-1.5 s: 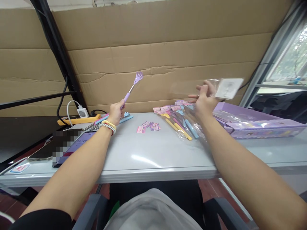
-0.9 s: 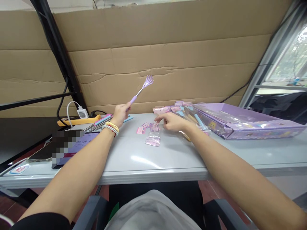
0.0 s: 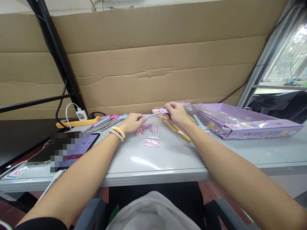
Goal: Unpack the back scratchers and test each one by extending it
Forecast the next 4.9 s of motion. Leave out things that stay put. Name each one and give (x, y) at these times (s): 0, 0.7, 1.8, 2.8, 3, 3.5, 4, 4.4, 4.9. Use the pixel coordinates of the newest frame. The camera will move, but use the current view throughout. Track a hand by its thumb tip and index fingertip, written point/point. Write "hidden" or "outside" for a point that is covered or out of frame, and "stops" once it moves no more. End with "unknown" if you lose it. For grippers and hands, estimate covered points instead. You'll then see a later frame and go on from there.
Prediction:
purple telescopic back scratcher: (153, 114) (155, 113) (174, 98) (163, 102) (159, 106) (153, 103) (159, 107) (157, 112) (155, 115)
purple handle grip: (143, 118) hidden (107, 109) hidden hidden (128, 108) (146, 112) (146, 118) (145, 120)
left hand: (147, 118)/(141, 124) (156, 116)/(153, 120) (124, 106)/(126, 108) (147, 103)/(137, 112) (154, 105)/(144, 114) (128, 109)/(125, 110) (145, 113)/(140, 117) (153, 117)/(148, 119) (148, 121)/(147, 124)
right hand: (164, 104)/(164, 109) (156, 107)/(156, 111) unknown

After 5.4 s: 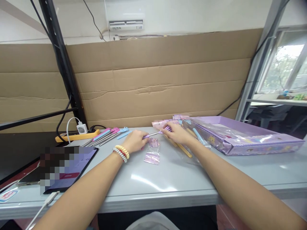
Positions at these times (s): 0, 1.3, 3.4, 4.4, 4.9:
purple telescopic back scratcher: (154, 134) (151, 134) (173, 128) (162, 148) (168, 127)
purple handle grip: (144, 137) (140, 133) hidden (148, 137) (151, 131)
left hand: (149, 139)/(146, 144) (148, 135)/(138, 138) (155, 135)/(157, 134) (147, 140)/(143, 140) (156, 134)/(153, 134)
right hand: (162, 130)/(163, 131) (158, 136)/(164, 141) (155, 126)/(158, 138) (148, 141)/(160, 145) (152, 126)/(161, 136)

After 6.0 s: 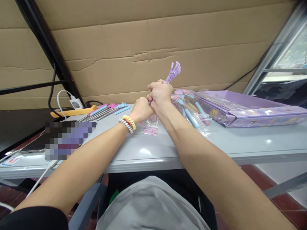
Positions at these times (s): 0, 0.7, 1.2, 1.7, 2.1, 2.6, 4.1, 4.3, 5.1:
purple telescopic back scratcher: (163, 83) (149, 87) (159, 91) (170, 79) (176, 73) (179, 75) (179, 75) (178, 78) (179, 80)
left hand: (154, 108)/(152, 110) (150, 107)/(148, 106) (154, 114)/(150, 114) (152, 102)/(150, 109) (152, 105)/(151, 107) (161, 109)/(156, 110) (162, 113)/(157, 111) (162, 112)/(153, 111) (159, 107)/(150, 105)
right hand: (149, 85)/(159, 87) (149, 78)/(150, 84) (165, 81)/(163, 83) (172, 69)/(166, 80) (153, 74)/(158, 87) (153, 82)/(164, 89) (156, 88)/(165, 90) stops

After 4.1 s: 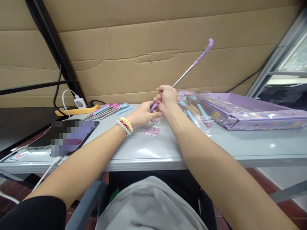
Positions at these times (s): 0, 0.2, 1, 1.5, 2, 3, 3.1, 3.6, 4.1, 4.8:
purple telescopic back scratcher: (181, 77) (181, 80) (181, 81) (181, 83) (179, 81) (182, 83) (181, 86) (183, 78) (180, 83) (188, 66)
purple handle grip: (153, 107) (153, 107) (155, 103) (155, 103) (153, 103) (155, 104) (155, 104) (156, 105) (153, 106) (151, 101)
left hand: (164, 114)/(159, 111) (163, 113)/(155, 112) (161, 108)/(152, 106) (164, 106)/(152, 110) (164, 111)/(152, 107) (165, 108)/(154, 111) (165, 107)/(154, 112) (165, 112)/(157, 111) (162, 109)/(152, 111) (164, 111)/(152, 105)
right hand: (158, 90)/(167, 92) (158, 90)/(168, 92) (158, 89)/(167, 92) (160, 88)/(169, 90) (161, 84)/(167, 88) (159, 90)/(168, 92) (160, 89)/(169, 92) (160, 86)/(170, 91) (158, 88)/(166, 92) (158, 80)/(165, 89)

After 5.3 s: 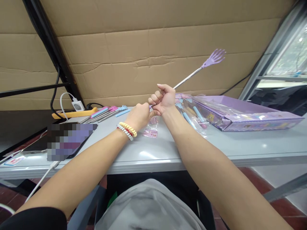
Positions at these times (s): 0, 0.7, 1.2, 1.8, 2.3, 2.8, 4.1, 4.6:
purple telescopic back scratcher: (184, 80) (195, 70) (193, 85) (197, 57) (196, 70) (207, 62) (215, 75) (202, 83)
purple handle grip: (150, 107) (150, 106) (144, 107) (143, 109) (143, 108) (144, 108) (112, 105) (112, 106)
left hand: (159, 111)/(148, 112) (160, 114)/(150, 108) (155, 113)/(142, 115) (155, 114)/(149, 109) (155, 114)/(147, 109) (152, 107)/(145, 113) (113, 109)/(109, 109) (112, 110)/(108, 110)
right hand: (159, 83)/(165, 95) (154, 83)/(162, 94) (169, 78)/(166, 96) (147, 88)/(159, 96) (146, 90)/(157, 97) (157, 85)/(164, 95) (160, 104)/(165, 106) (161, 94)/(160, 106)

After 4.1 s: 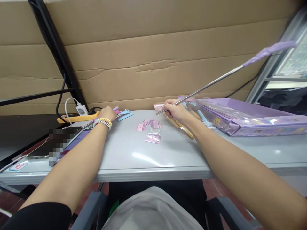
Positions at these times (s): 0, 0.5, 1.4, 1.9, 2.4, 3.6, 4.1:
purple telescopic back scratcher: (221, 79) (207, 85) (193, 90) (185, 92) (188, 90) (152, 110) (116, 106)
left hand: (116, 113)/(112, 113) (115, 114)/(111, 114) (110, 114)/(108, 114) (135, 108)/(134, 110) (156, 109)/(153, 119) (151, 111)/(147, 117) (119, 110)/(118, 109)
right hand: (163, 108)/(168, 110) (164, 98)/(163, 110) (163, 109)/(168, 111) (160, 110)/(167, 114) (163, 95)/(163, 105) (154, 108)/(161, 116) (157, 108)/(161, 115)

